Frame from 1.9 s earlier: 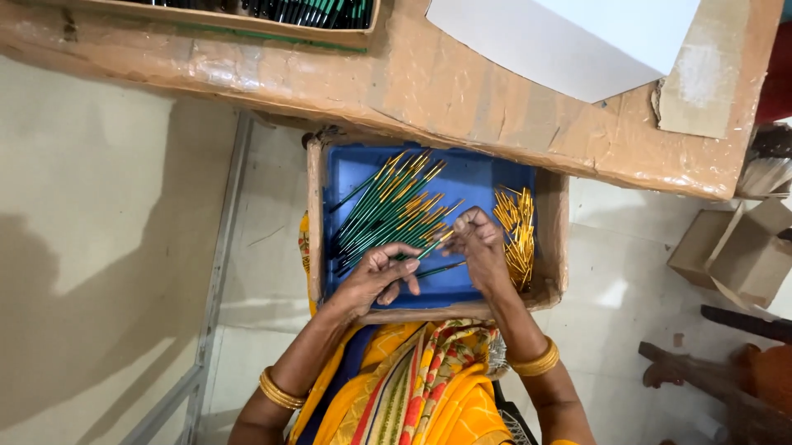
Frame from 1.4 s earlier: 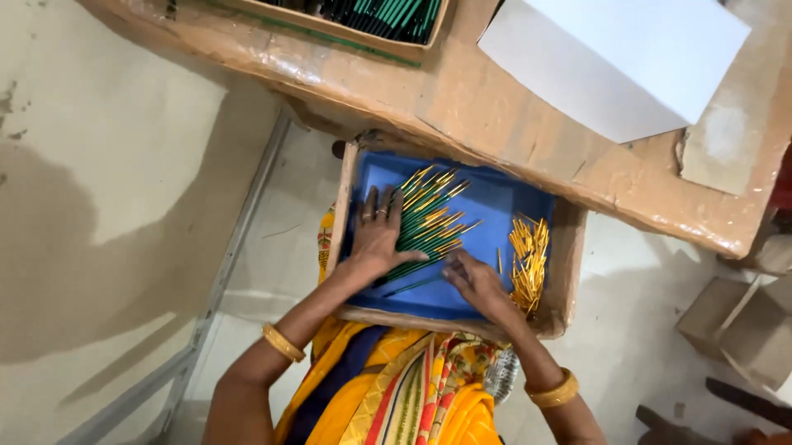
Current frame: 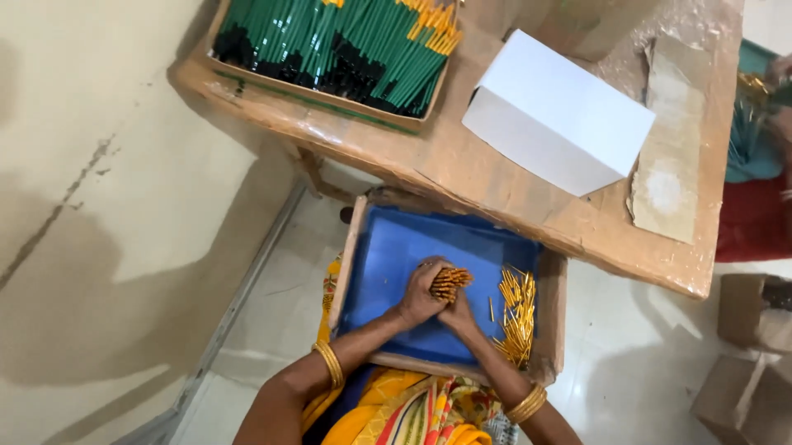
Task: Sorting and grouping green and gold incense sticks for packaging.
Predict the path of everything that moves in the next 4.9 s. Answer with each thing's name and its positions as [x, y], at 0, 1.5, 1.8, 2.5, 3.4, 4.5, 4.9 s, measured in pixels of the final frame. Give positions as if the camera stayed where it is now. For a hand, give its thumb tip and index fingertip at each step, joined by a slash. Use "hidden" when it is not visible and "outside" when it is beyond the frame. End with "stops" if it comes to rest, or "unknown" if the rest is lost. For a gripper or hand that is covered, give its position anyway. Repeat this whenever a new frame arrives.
pile of small gold tips: [517, 315] [514, 276] [516, 280] [526, 286] stops
right hand: [426, 302]/[432, 277] [496, 277]/[505, 258] [514, 304]/[518, 284] [478, 274]/[470, 261] [478, 294]/[480, 285] [471, 302]/[471, 291] [446, 316]/[436, 305]

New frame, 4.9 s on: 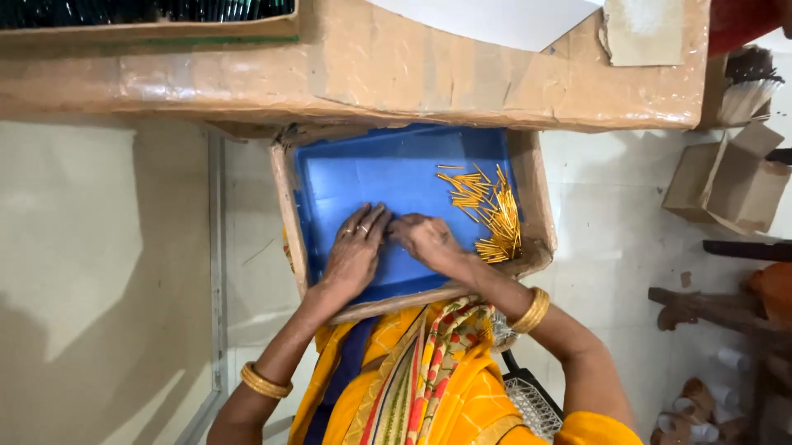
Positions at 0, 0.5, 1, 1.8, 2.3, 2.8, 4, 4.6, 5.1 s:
left hand: [374, 251]/[384, 212] [376, 258]/[386, 228] [376, 258]/[387, 228] [377, 248]/[373, 207] [343, 238]/[334, 189] [373, 243]/[378, 212] [382, 250]/[373, 201] [382, 256]/[386, 214] [378, 266]/[385, 224]
right hand: [414, 232]/[401, 225] [451, 180]/[451, 171] [454, 177]/[451, 170] [417, 154]/[412, 151] [371, 204]/[363, 199] [439, 169]/[428, 159] [406, 222]/[393, 210] [489, 149]/[474, 133] [469, 166]/[459, 157]

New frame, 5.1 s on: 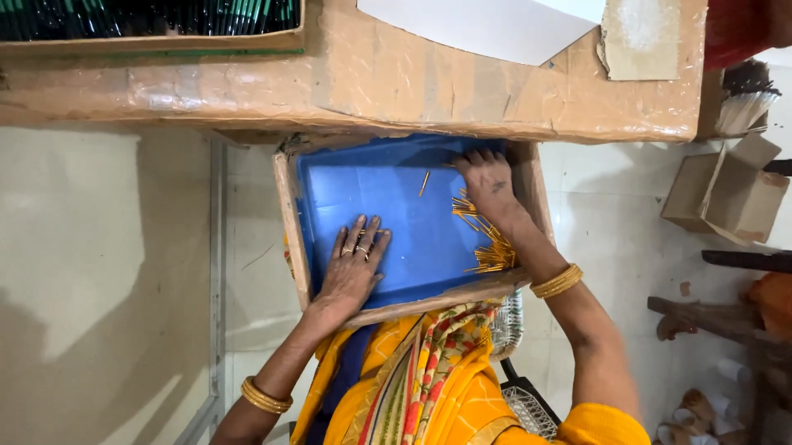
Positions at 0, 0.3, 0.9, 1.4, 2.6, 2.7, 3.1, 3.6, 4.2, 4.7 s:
left hand: [379, 275]/[387, 234] [388, 275]/[377, 226] [388, 283]/[394, 243] [386, 279]/[393, 242] [388, 278]/[400, 239] [388, 277]/[403, 241] [391, 277]/[406, 242] [387, 275]/[402, 241] [393, 284]/[402, 235] [392, 281]/[405, 242]
right hand: [470, 176]/[459, 167] [430, 217]/[417, 205] [462, 208]/[461, 203] [436, 195]/[429, 187] [469, 224]/[470, 211] [469, 223]/[470, 211] [470, 222]/[473, 215] [437, 217]/[435, 212] [417, 247]/[413, 235] [466, 210]/[465, 203]

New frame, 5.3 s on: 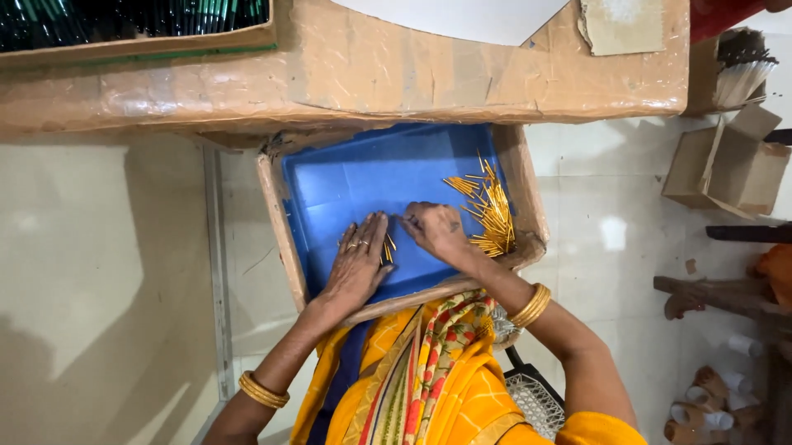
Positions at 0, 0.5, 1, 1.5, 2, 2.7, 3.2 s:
left hand: [391, 268]/[382, 215] [392, 280]/[403, 235] [391, 275]/[402, 237] [390, 274]/[401, 236] [396, 271]/[396, 219] [386, 273]/[395, 234] [389, 267]/[382, 216]
right hand: [404, 222]/[408, 217] [440, 216]/[441, 208] [464, 194]/[466, 184] [446, 187]/[448, 179] [407, 224]/[403, 213] [453, 184]/[455, 184] [404, 207]/[406, 201]

